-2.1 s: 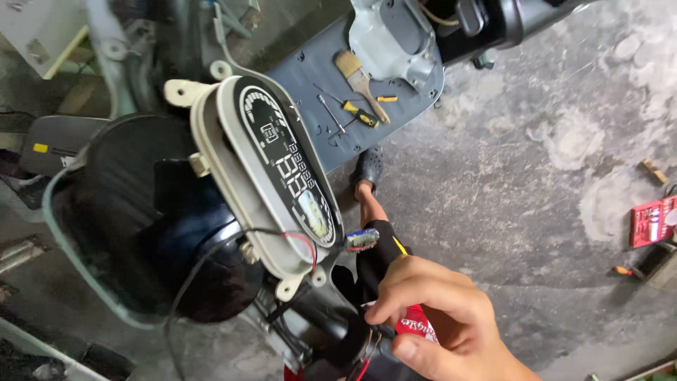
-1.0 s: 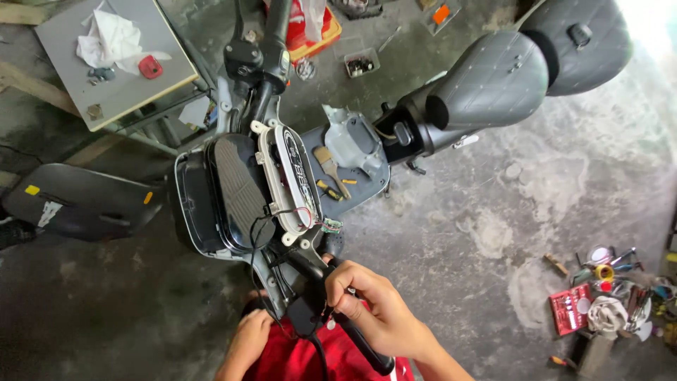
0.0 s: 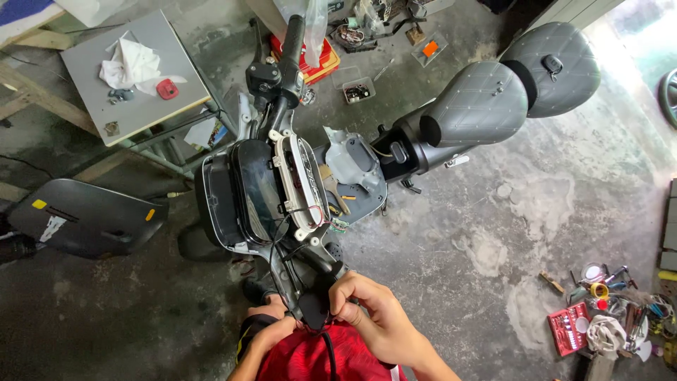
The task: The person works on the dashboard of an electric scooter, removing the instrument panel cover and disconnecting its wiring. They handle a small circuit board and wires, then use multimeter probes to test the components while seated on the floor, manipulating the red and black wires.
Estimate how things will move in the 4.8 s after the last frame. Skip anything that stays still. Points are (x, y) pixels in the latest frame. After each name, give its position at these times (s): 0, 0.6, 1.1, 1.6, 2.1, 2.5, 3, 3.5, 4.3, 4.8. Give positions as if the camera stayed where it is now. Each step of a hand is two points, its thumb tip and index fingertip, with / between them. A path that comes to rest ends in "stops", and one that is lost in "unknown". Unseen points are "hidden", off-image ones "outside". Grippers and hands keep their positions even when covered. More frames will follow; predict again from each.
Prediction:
black cable with red and black wires: (272, 259) (272, 261) (250, 297) (271, 293) (284, 272) hidden hidden hidden hidden hidden
left hand: (300, 333)/(281, 316) (305, 341)/(298, 325) (296, 354)/(297, 343) (294, 359)/(295, 337) (211, 321)/(209, 337) (327, 261)/(311, 239) (323, 254)/(316, 253) (343, 256)/(333, 246) (314, 260)/(308, 230) (314, 247)/(299, 242)
right hand: (335, 307)/(339, 312) (342, 306)/(346, 309) (353, 273)/(352, 271) (337, 244)/(344, 225) (335, 253)/(349, 210) (333, 248)/(344, 205) (333, 236)/(335, 224) (332, 228)/(333, 211) (334, 230)/(327, 213) (341, 234)/(327, 212)

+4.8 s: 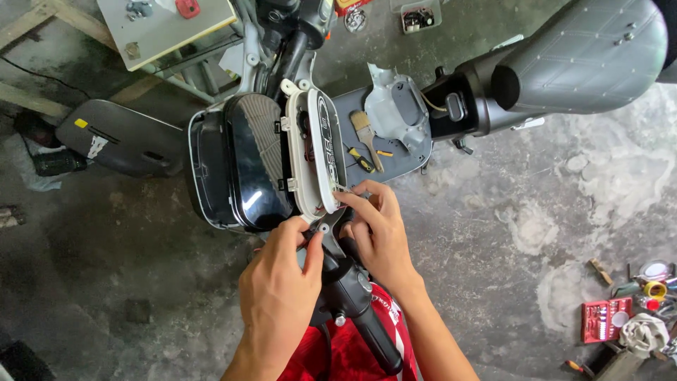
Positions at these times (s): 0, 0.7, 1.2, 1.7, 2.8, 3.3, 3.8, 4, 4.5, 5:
black cable with red and black wires: hidden (290, 252) (294, 250) (285, 254) hidden (318, 233) (302, 246) (299, 249) (273, 269) (276, 260)
left hand: (318, 236)/(303, 229) (288, 270)/(282, 259) (295, 271)/(289, 247) (283, 273)/(279, 253) (327, 234)/(321, 225) (318, 240)/(315, 236) (308, 249)/(297, 242) (303, 255)/(294, 244) (275, 277)/(265, 268) (271, 276)/(270, 271)
right hand: (356, 220)/(342, 194) (372, 217)/(339, 199) (363, 222)/(339, 202) (359, 222)/(344, 204) (350, 238)/(341, 208) (348, 230)/(346, 203) (356, 230)/(353, 206) (359, 229)/(361, 206) (367, 239)/(362, 212) (375, 243)/(358, 226)

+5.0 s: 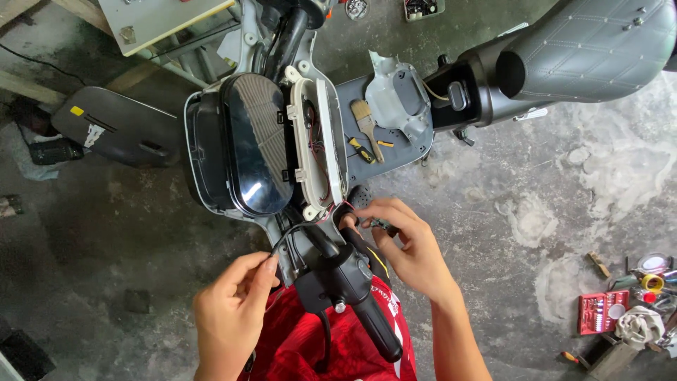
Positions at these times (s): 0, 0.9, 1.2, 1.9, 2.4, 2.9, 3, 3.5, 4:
small circuit board: (381, 225) hidden hidden (358, 200) stops
black cable with red and black wires: (277, 248) (294, 263) (291, 269) (282, 237) hidden hidden hidden hidden hidden
left hand: (271, 263)/(271, 259) (285, 279)/(288, 276) (283, 285)/(276, 276) (256, 264)/(249, 232) (326, 214)/(311, 208) (320, 281)/(308, 273) (317, 282)/(305, 273) (302, 243)/(292, 240) (272, 326)/(261, 295)
right hand: (377, 232)/(360, 215) (366, 222)/(355, 208) (367, 220)/(357, 209) (411, 227)/(417, 205) (412, 245)/(414, 230) (414, 211)/(409, 206) (417, 211)/(412, 207) (415, 211)/(407, 204) (394, 258)/(390, 250)

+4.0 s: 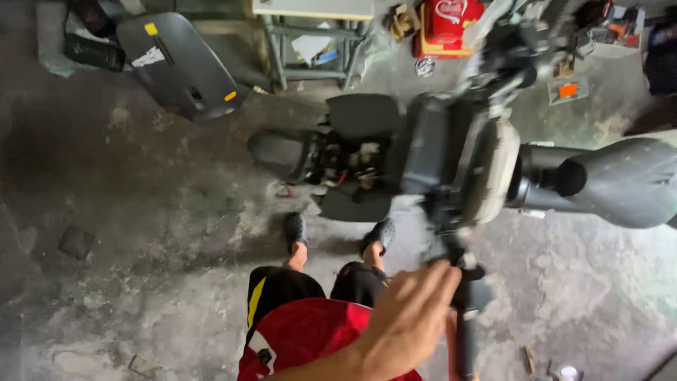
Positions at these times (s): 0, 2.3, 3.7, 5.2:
black cable with red and black wires: hidden hidden (537, 269) (510, 266)
red and black cutting pliers: hidden (282, 350) (520, 261) (513, 267)
left hand: (440, 306)/(449, 272) (276, 330)/(279, 329) (524, 266)/(510, 248) (502, 269)/(504, 252)
right hand: (433, 290)/(429, 281) (481, 324)/(487, 298) (503, 296)/(497, 275) (510, 290)/(494, 277)

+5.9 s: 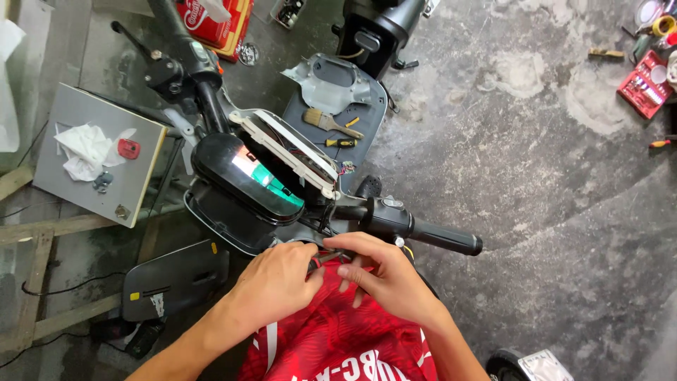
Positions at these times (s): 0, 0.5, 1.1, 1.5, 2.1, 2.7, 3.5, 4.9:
black cable with red and black wires: (330, 233) (332, 226) (334, 227) (343, 224) (340, 237) (341, 241) (335, 240) (334, 243)
red and black cutting pliers: (320, 260) (319, 265) (293, 260) (319, 228) (318, 212) (311, 229) (304, 248) (313, 262)
left hand: (321, 273)/(311, 262) (323, 280)/(316, 280) (316, 261)/(320, 265) (334, 223)/(328, 220) (338, 217)/(327, 212) (336, 233)/(335, 235) (329, 249)/(332, 251) (332, 260)/(328, 262)
right hand: (342, 270)/(328, 245) (339, 272)/(324, 244) (342, 271)/(329, 241) (347, 259)/(341, 237) (395, 269)/(371, 256) (355, 222)/(334, 213) (355, 215)/(338, 206) (355, 211)/(338, 201)

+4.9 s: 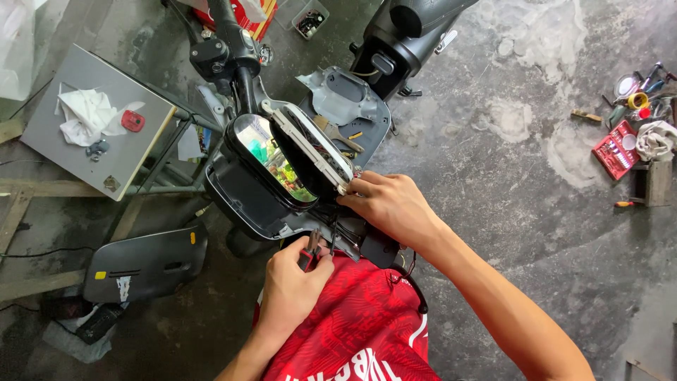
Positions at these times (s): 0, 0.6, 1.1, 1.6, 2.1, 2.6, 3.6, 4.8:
small circuit board: hidden hidden hidden (402, 169) hidden hidden (508, 204) (556, 349)
black cable with red and black wires: (333, 239) (413, 258) (421, 265) (426, 244) (408, 232) (437, 244) (508, 273) (536, 378)
red and black cutting pliers: (309, 255) (303, 289) (264, 302) (271, 233) (356, 168) (361, 162) (334, 214) (384, 364)
left hand: (328, 256)/(324, 257) (318, 304)/(315, 306) (284, 310)/(286, 309) (292, 229)/(293, 216) (345, 177)/(345, 166) (352, 172)/(347, 159) (349, 222)/(361, 207) outside/(393, 375)
right hand: (358, 212)/(343, 200) (358, 211)/(344, 199) (358, 207)/(347, 200) (389, 176)/(380, 172) (348, 192)/(345, 180) (403, 161)/(402, 157) (538, 194)/(523, 187) (586, 352)/(576, 339)

